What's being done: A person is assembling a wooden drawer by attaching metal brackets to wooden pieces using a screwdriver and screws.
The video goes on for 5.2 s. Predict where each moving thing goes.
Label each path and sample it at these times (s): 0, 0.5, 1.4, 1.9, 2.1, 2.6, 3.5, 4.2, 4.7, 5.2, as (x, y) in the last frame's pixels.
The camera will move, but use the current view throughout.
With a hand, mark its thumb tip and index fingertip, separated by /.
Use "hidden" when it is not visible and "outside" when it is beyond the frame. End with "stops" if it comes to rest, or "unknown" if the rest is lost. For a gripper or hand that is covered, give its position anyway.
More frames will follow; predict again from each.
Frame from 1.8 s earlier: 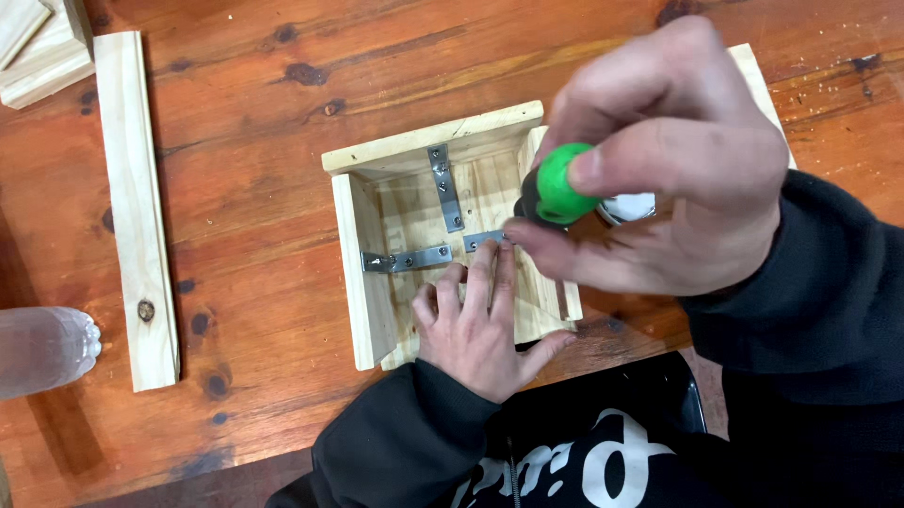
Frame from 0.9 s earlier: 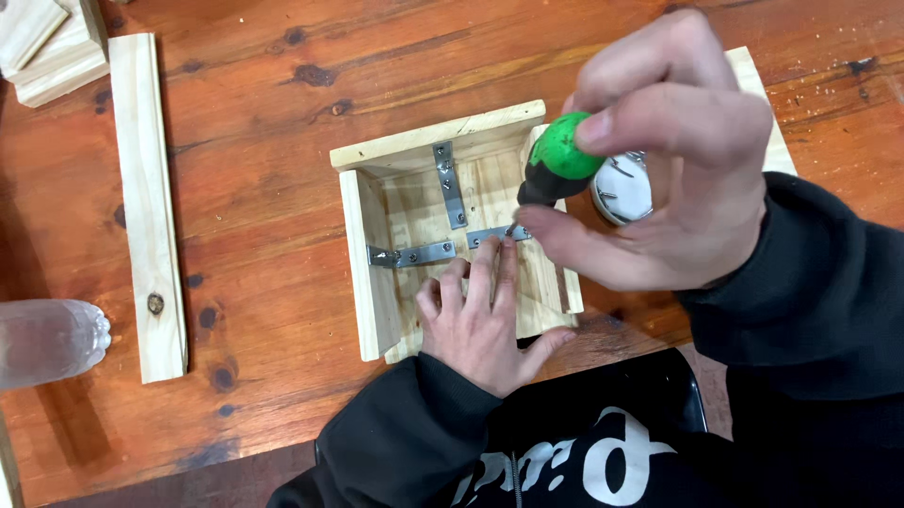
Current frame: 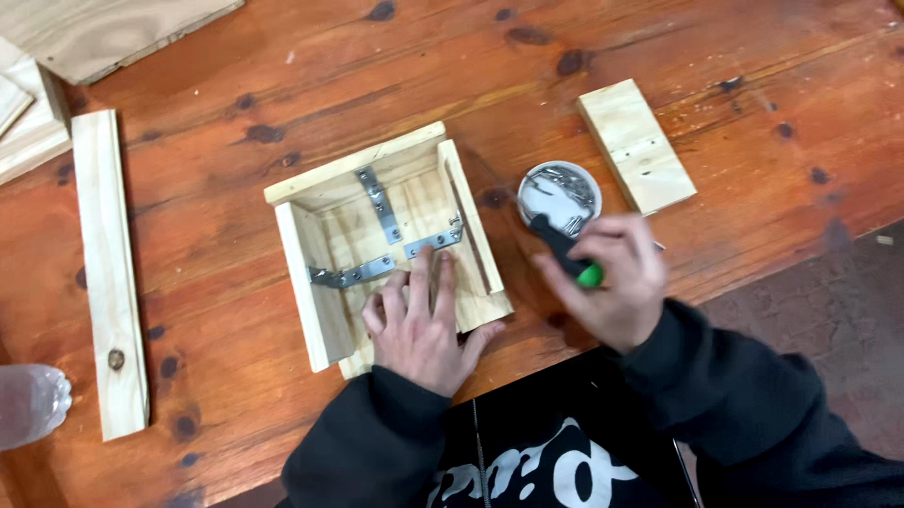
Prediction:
green and black screwdriver: (548, 234) (517, 261) (517, 261) (517, 261) (517, 261) (517, 261) (517, 261) (542, 186) (482, 133) (403, 139)
small metal screw: hidden hidden hidden (565, 209) (552, 199) (491, 222) (406, 253) stops
left hand: (502, 322)/(447, 259) (509, 318)/(445, 257) (510, 319)/(444, 257) (511, 318)/(445, 257) (511, 319)/(444, 257) (495, 323)/(432, 266) (489, 321)/(404, 264) stops
right hand: (544, 254)/(575, 254) (548, 254)/(560, 249) (584, 201)/(578, 199) (571, 202)/(571, 200) (555, 199)/(558, 196) (415, 244)/(416, 255) (433, 218)/(449, 202) (575, 207)/(581, 173) (536, 120)/(532, 39) (433, 120)/(424, 44)

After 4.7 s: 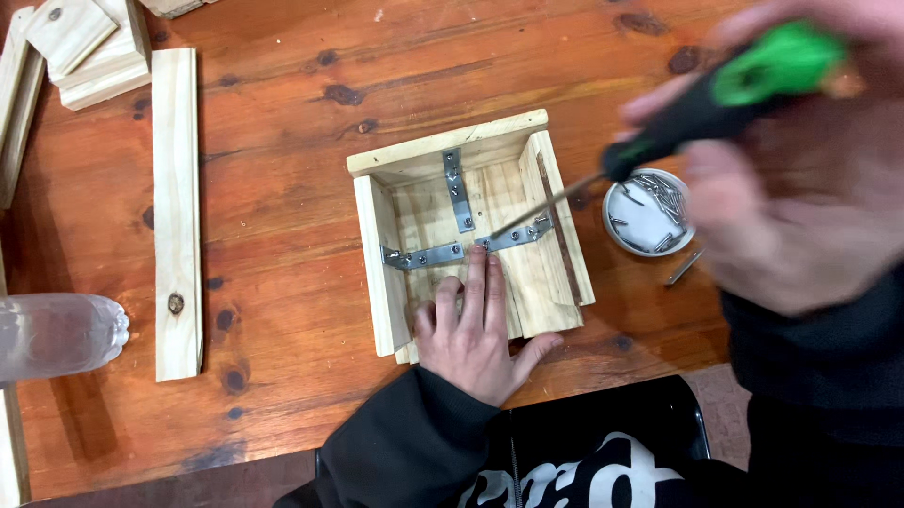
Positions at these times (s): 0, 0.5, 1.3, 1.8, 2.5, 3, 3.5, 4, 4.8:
green and black screwdriver: (657, 141) (560, 135) (515, 125) (517, 150) (501, 137) (506, 132) (495, 175) (513, 170) (512, 171)
right hand: (712, 132)/(761, 35) (582, 114)/(612, 24) (507, 144)/(550, 33) (491, 192)/(548, 85) (492, 154)/(542, 62) (484, 167)/(528, 59) (489, 181)/(515, 109) (515, 172)/(555, 84) (479, 194)/(542, 101)

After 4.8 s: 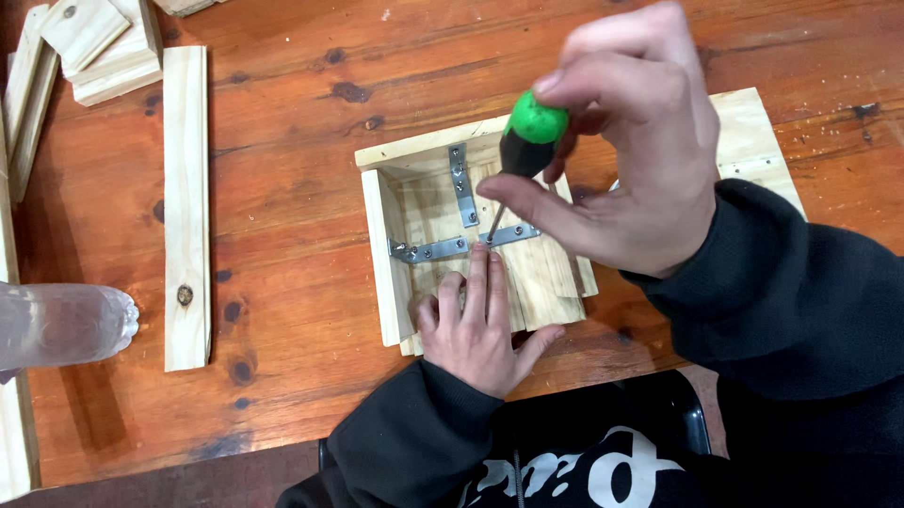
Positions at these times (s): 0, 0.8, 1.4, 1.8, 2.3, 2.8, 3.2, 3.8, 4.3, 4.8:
green and black screwdriver: (521, 157) (517, 161) (519, 152) (527, 166) (528, 172) (512, 170) (522, 171) (527, 157) (822, 167) (636, 224)
wooden drawer with metal brackets: (475, 233) (475, 233) (475, 233) (475, 233) (475, 233) (475, 233) (475, 233) (475, 233) (476, 228) (470, 183)
small metal screw: (489, 240) (490, 242) (490, 241) (489, 244) (490, 240) (489, 242) (489, 242) (489, 242) (493, 234) (485, 194)
left hand: (567, 323)/(489, 253) (568, 323)/(489, 253) (569, 324)/(490, 253) (568, 324)/(489, 253) (566, 323)/(490, 254) (566, 324)/(490, 254) (566, 323)/(489, 256) (566, 325)/(490, 252) (551, 322)/(494, 251) (535, 287)/(485, 210)
right hand: (488, 183)/(551, 90) (480, 183)/(542, 117) (513, 174)/(561, 91) (510, 199)/(564, 132) (506, 198)/(558, 122) (509, 184)/(536, 119) (504, 190)/(552, 117) (502, 173)/(559, 104) (786, 172)/outside (628, 240)/(669, 251)

